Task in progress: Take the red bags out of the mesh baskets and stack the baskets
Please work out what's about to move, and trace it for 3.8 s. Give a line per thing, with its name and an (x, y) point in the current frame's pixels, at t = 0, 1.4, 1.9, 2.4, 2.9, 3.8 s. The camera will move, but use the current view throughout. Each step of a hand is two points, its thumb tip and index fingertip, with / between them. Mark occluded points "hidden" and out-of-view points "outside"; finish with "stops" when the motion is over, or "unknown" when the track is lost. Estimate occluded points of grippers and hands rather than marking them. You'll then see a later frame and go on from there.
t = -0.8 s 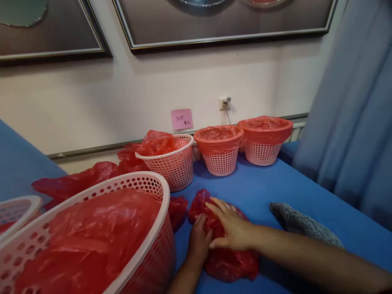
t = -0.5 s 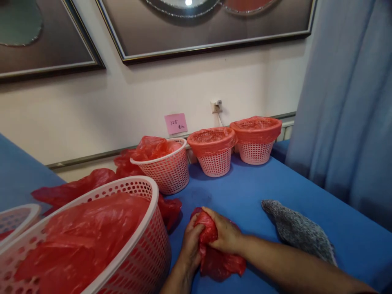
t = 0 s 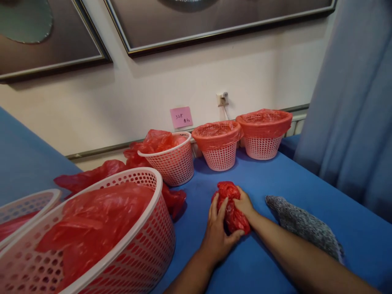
crumpled red plastic bag: (232, 208) (216, 213) (177, 184) (178, 196) (180, 192) (180, 192)
pink mesh basket: (218, 149) (218, 149) (218, 149) (218, 149) (214, 151) (225, 182)
red plastic liner bag: (216, 133) (216, 133) (216, 133) (216, 133) (212, 136) (222, 158)
left hand: (243, 233)/(227, 198) (221, 209)/(219, 202) unknown

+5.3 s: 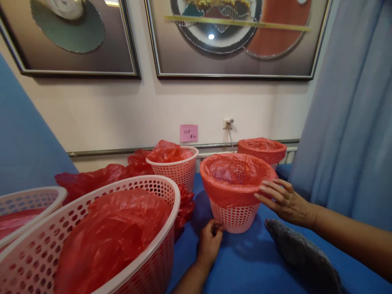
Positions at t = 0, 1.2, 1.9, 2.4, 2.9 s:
red plastic liner bag: (236, 177) hidden (230, 168) (234, 162) (238, 164)
left hand: (222, 228)/(222, 226) (222, 229)/(223, 228) (218, 225)/(217, 220) (220, 229)/(221, 226) (223, 229)/(222, 227)

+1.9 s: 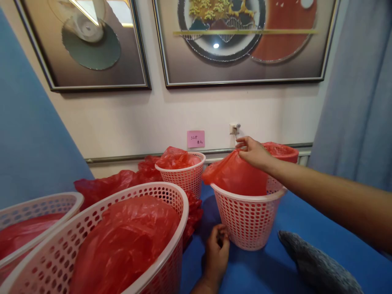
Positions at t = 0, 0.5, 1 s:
red plastic liner bag: (239, 174) (244, 168) (247, 170)
left hand: (228, 234)/(227, 228) (231, 238)/(231, 235) (233, 238)/(232, 236)
right hand: (240, 153)/(235, 142) (211, 191)/(205, 187) (234, 137)/(237, 138)

